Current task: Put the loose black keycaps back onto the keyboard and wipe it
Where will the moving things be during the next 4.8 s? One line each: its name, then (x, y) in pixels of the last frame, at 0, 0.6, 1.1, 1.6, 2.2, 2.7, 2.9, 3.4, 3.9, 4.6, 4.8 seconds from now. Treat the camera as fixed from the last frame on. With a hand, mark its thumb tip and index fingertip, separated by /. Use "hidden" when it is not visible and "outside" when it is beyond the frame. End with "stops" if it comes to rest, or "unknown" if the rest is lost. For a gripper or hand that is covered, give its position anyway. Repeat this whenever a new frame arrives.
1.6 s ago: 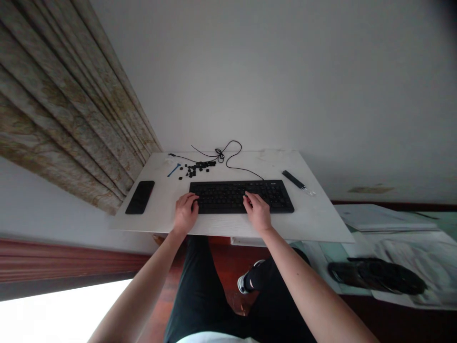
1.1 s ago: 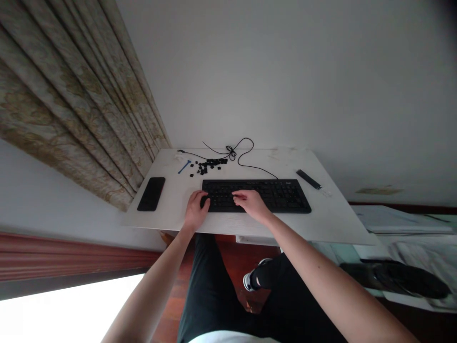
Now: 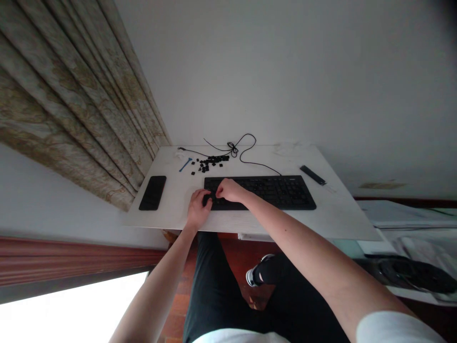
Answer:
left hand: (209, 200)/(211, 195) (208, 200)/(211, 195) (208, 199)/(211, 195) (208, 200)/(211, 195) (210, 201)/(213, 195) (210, 201)/(213, 195) (212, 201)/(215, 195) (214, 198)/(217, 195) (203, 173)/(206, 169) (208, 170)/(212, 167) (210, 170)/(211, 168)
right hand: (218, 198)/(215, 199) (217, 198)/(216, 198) (218, 197)/(217, 198) (218, 197)/(216, 199) (216, 199)/(219, 194) (217, 198)/(221, 196) (235, 184)/(241, 191) (279, 191)/(282, 195) stops

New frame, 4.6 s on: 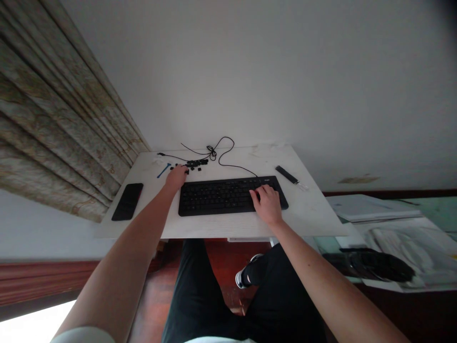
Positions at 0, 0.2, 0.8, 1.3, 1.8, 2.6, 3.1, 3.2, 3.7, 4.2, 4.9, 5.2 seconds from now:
black keycap: hidden hidden (186, 165) (204, 180) (215, 201) (227, 213) (257, 200) (261, 194) (259, 192) (259, 191) hidden hidden
left hand: (185, 175)/(189, 172) (186, 175)/(188, 173) (182, 173)/(189, 166) (201, 181)/(200, 175) (212, 202)/(207, 196) (227, 216)/(231, 212) (205, 211)/(210, 206) (192, 207)/(196, 202) (190, 206)/(191, 201) (191, 206)/(193, 200) (191, 207)/(193, 201) (174, 191)/(178, 185)
right hand: (252, 192)/(254, 195) (252, 192)/(254, 196) (252, 192)/(254, 195) (252, 192)/(254, 196) (254, 194)/(253, 198) (230, 214)/(229, 209) (254, 201)/(254, 200) (259, 195)/(259, 195) (258, 194)/(258, 196) (258, 194)/(265, 193) (247, 196)/(251, 205) (234, 201)/(239, 205)

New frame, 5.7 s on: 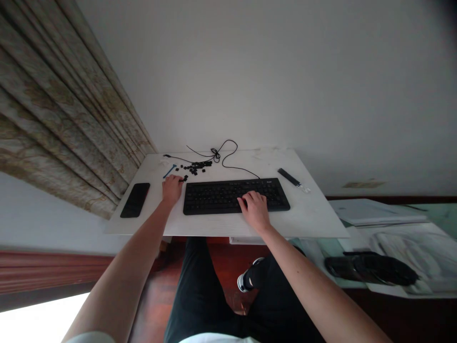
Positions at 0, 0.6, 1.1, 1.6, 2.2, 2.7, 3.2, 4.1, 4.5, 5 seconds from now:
black keycap: (181, 180) (200, 184) (214, 193) (218, 198) (231, 202) (237, 204) (238, 205) (267, 198) stops
left hand: (181, 183)/(183, 181) (199, 186)/(198, 182) (216, 197)/(213, 190) (222, 201)/(218, 193) (231, 206)/(230, 199) (236, 208)/(236, 204) stops
right hand: (239, 199)/(242, 202) (241, 199)/(243, 202) (242, 199)/(242, 202) (242, 199)/(242, 202) (240, 202)/(241, 206) (240, 206)/(239, 208) (241, 208)/(238, 207) (265, 197)/(264, 199) (269, 198)/(268, 200) (269, 199)/(273, 195)

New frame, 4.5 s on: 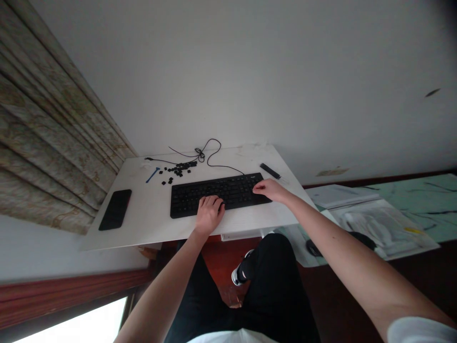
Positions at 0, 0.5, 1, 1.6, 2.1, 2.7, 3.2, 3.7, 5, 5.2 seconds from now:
black keycap: (170, 182) (170, 182) (170, 182) (170, 181) (171, 180) (174, 176) (201, 193) (223, 208) (188, 198) (189, 198)
left hand: (222, 206)/(223, 203) (222, 205)/(223, 203) (222, 205)/(223, 203) (180, 186)/(185, 181) (171, 184)/(173, 184) (176, 178)/(174, 173) (200, 195)/(199, 190) (224, 211)/(222, 208) (174, 205)/(176, 200) (174, 205)/(176, 200)
right hand: (253, 193)/(253, 194) (253, 194)/(256, 189) (252, 193)/(261, 192) (270, 181)/(272, 192) (271, 181)/(271, 192) (271, 181)/(272, 191) (272, 180)/(273, 190) (225, 211)/(223, 209) (190, 200)/(190, 200) (190, 201)/(191, 198)

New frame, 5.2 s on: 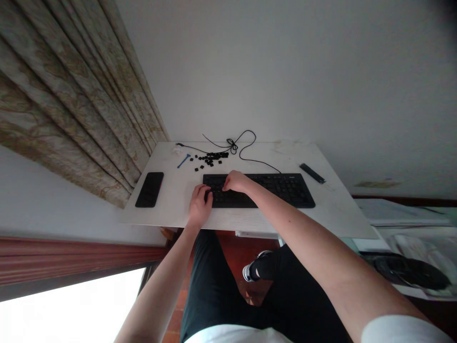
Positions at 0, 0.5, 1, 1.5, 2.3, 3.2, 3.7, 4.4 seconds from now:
black keycap: (202, 168) (202, 168) (202, 168) (202, 168) (207, 162) (257, 198) (243, 198) (215, 190)
left hand: (209, 194)/(211, 190) (211, 194)/(213, 190) (212, 197)/(214, 191) (205, 188)/(207, 185) (210, 164)/(213, 162) (254, 203)/(251, 198) (242, 202)/(241, 197) (206, 196)/(208, 191)
right hand: (223, 192)/(224, 190) (222, 193)/(225, 186) (239, 178)/(245, 184) (301, 187)/(301, 189) (299, 185)/(300, 189) (265, 203)/(259, 200) (244, 200)/(241, 200) (214, 191)/(213, 192)

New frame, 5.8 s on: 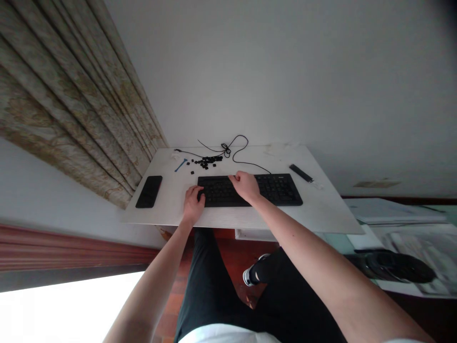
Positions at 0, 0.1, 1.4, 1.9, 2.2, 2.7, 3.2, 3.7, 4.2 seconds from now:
black keycap: (192, 172) (192, 172) (208, 170) (229, 189) (244, 201) (247, 200) (248, 198) (282, 199) (286, 187)
left hand: (202, 196)/(205, 190) (202, 195)/(205, 189) (207, 171)/(206, 167) (229, 189)/(229, 186) (243, 200)/(246, 199) (247, 204)/(247, 200) (247, 202)/(247, 199) (232, 200)/(236, 197) (215, 195)/(215, 190)
right hand: (230, 177)/(235, 185) (256, 172)/(260, 182) (298, 177)/(298, 188) (296, 179)/(295, 188) (247, 205)/(245, 200) (250, 204)/(246, 199) (252, 205)/(248, 196) (284, 199)/(282, 199) (285, 189)/(285, 190)

